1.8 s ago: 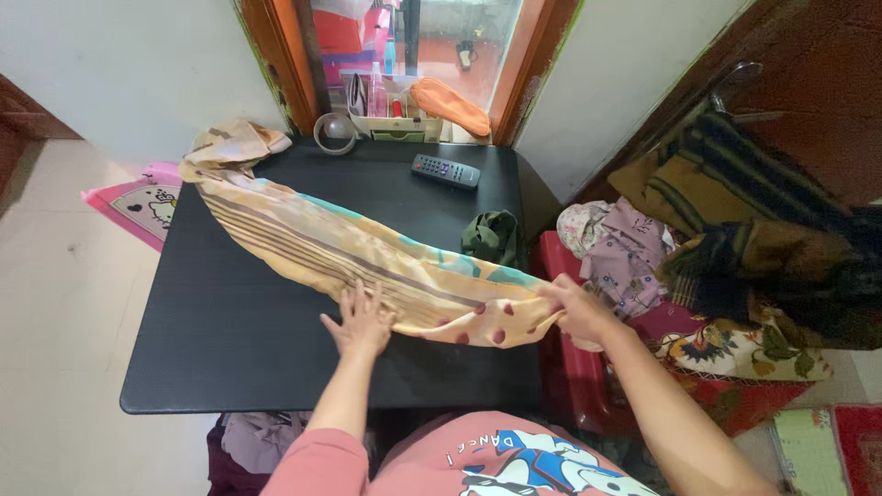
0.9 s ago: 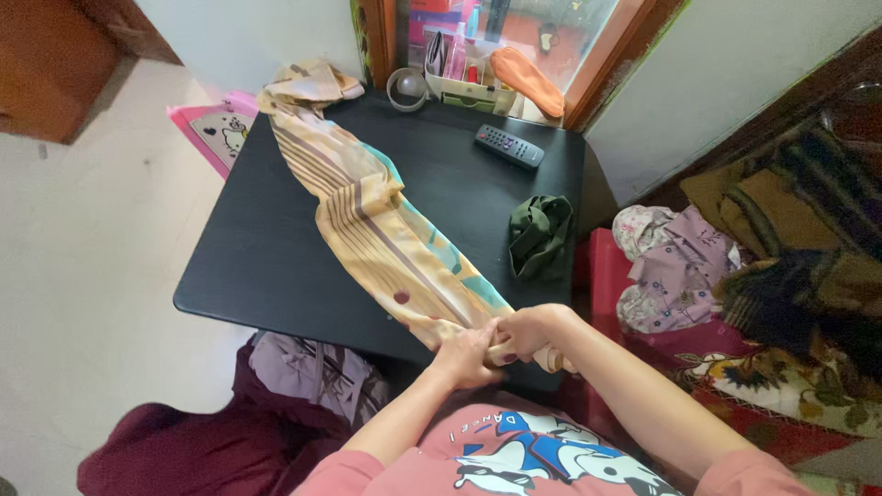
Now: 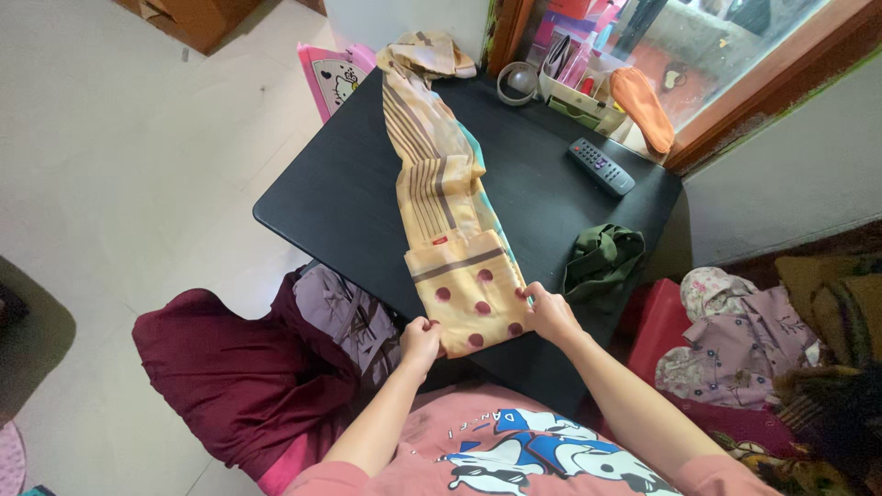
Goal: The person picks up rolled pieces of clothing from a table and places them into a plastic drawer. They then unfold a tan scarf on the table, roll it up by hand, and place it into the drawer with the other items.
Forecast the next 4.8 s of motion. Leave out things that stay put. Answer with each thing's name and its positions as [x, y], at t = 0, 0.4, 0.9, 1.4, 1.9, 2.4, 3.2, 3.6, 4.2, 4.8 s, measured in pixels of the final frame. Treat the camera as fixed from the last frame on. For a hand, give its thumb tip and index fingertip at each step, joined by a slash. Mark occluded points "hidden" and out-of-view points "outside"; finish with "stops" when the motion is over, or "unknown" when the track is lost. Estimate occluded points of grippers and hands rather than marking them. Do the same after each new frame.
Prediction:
left hand: [438, 324]/[434, 329] [460, 336]/[452, 316] [451, 332]/[451, 323] [433, 303]/[431, 300] [453, 333]/[451, 315] [442, 292]/[435, 289] [435, 295]/[433, 293] [453, 324]/[451, 299] [437, 310]/[435, 287] [438, 321]/[439, 308]
right hand: [527, 312]/[526, 294] [523, 341]/[497, 307] [510, 317]/[510, 315] [512, 293]/[514, 283] [518, 312]/[505, 293] [509, 288]/[513, 287] [507, 286]/[509, 284] [510, 315]/[501, 292] [501, 295]/[501, 292] [506, 305]/[504, 292]

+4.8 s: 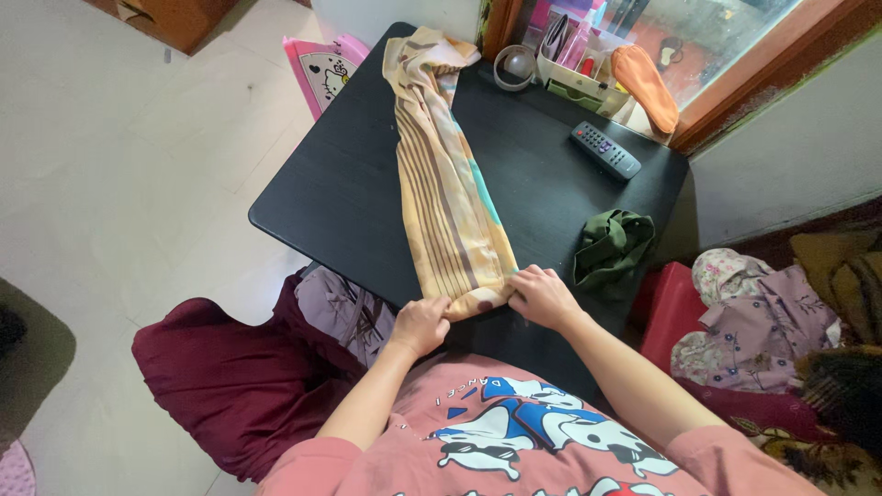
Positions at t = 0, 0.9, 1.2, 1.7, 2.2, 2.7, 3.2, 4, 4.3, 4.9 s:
tan patterned scarf: [444, 186] [450, 185] [457, 196] [458, 194] [462, 202] [469, 205] [469, 205] [465, 222] [466, 219] [466, 227]
left hand: [445, 319]/[445, 306] [454, 309]/[457, 295] [445, 299]/[450, 286] [455, 308]/[451, 299] [448, 314]/[449, 298] [447, 297]/[449, 279] [445, 308]/[447, 297] [428, 275]/[419, 268] [429, 255]/[425, 251] [449, 195]/[431, 201]
right hand: [514, 300]/[511, 287] [503, 298]/[496, 284] [503, 295]/[496, 279] [506, 298]/[504, 283] [503, 320]/[495, 293] [508, 293]/[503, 274] [503, 307]/[494, 284] [489, 320]/[479, 301] [492, 311]/[483, 298] [491, 305]/[484, 302]

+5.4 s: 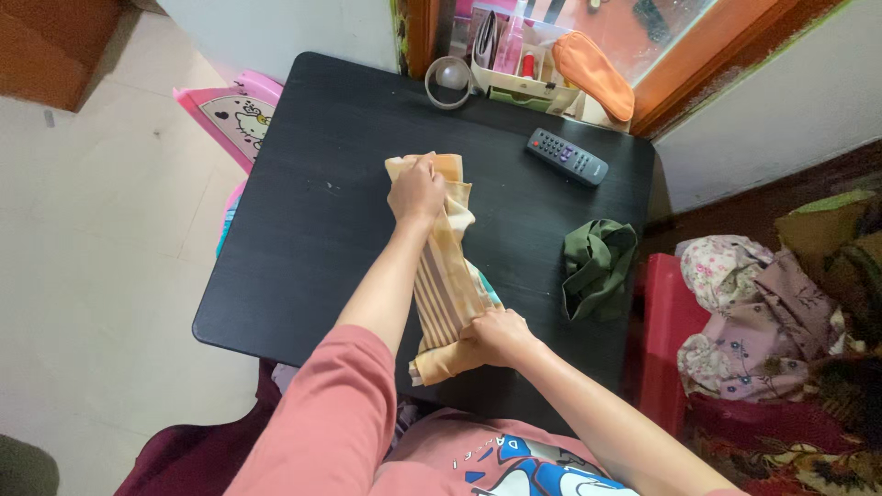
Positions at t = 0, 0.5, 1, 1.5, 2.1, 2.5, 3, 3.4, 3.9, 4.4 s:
tan patterned scarf: [444, 273] [441, 271] [443, 276] [445, 267] [441, 246] [437, 245] [442, 257] [442, 260] [452, 265] [449, 266]
left hand: [434, 168]/[428, 162] [401, 182]/[385, 169] [435, 197]/[443, 181] [420, 155]/[422, 138] [459, 345]/[462, 328] [444, 341]/[445, 330] [423, 326]/[424, 307] [442, 357]/[438, 324] [435, 326]/[431, 317] [437, 340]/[437, 305]
right hand: [476, 349]/[465, 343] [475, 352]/[468, 346] [475, 355]/[469, 350] [475, 355]/[469, 350] [479, 327]/[467, 316] [479, 347]/[470, 316] [475, 328]/[473, 306] [475, 355]/[471, 318] [481, 324]/[475, 299] [483, 328]/[472, 302]

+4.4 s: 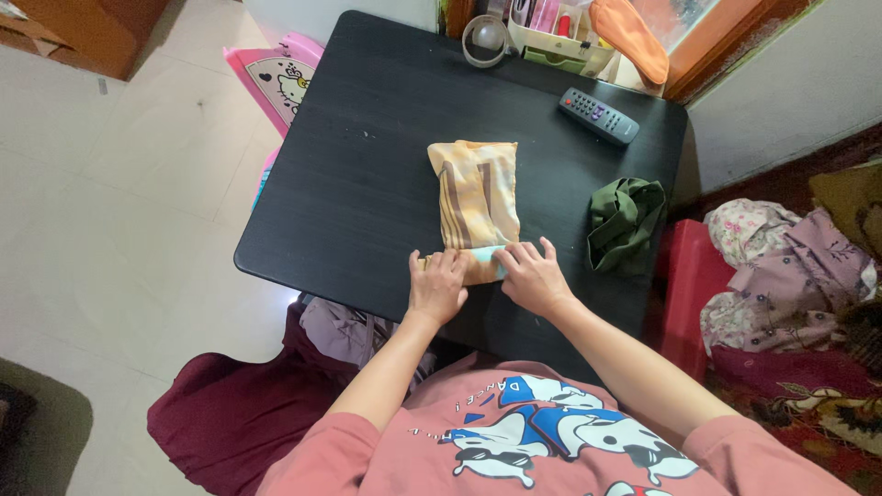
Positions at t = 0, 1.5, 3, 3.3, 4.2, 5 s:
tan patterned scarf: [477, 216] [488, 238] [464, 244] [475, 266] [512, 416] outside
left hand: [463, 289]/[463, 254] [462, 262]/[464, 250] [488, 259]/[476, 253] [494, 263]/[485, 256] [522, 421]/[536, 404] outside
right hand: [508, 278]/[498, 252] [495, 298]/[488, 258] [492, 278]/[494, 251] [494, 302]/[493, 274] [526, 446]/[517, 408] outside

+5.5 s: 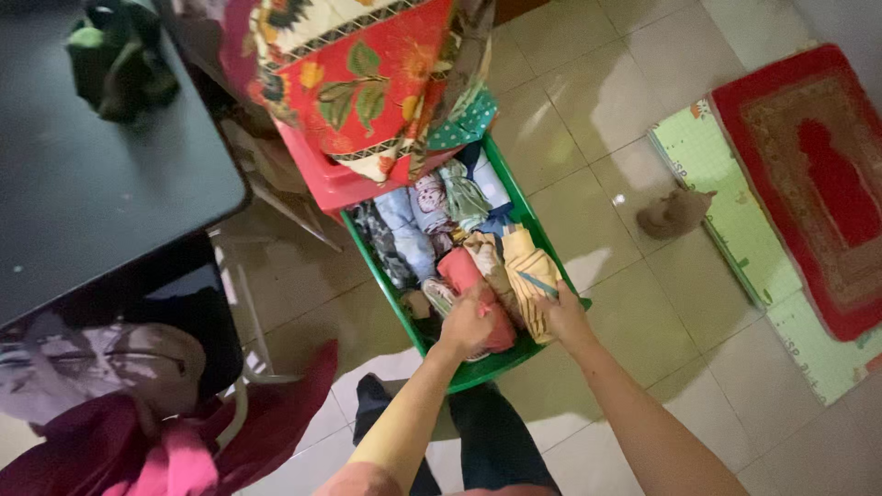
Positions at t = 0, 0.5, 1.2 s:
tan patterned scarf: [531, 280] [517, 265] [514, 251]
left hand: [489, 312]/[483, 283] [500, 291]/[499, 274] [496, 296]/[499, 270]
right hand: [538, 298]/[548, 292] [533, 290]/[545, 281] [507, 290]/[506, 258]

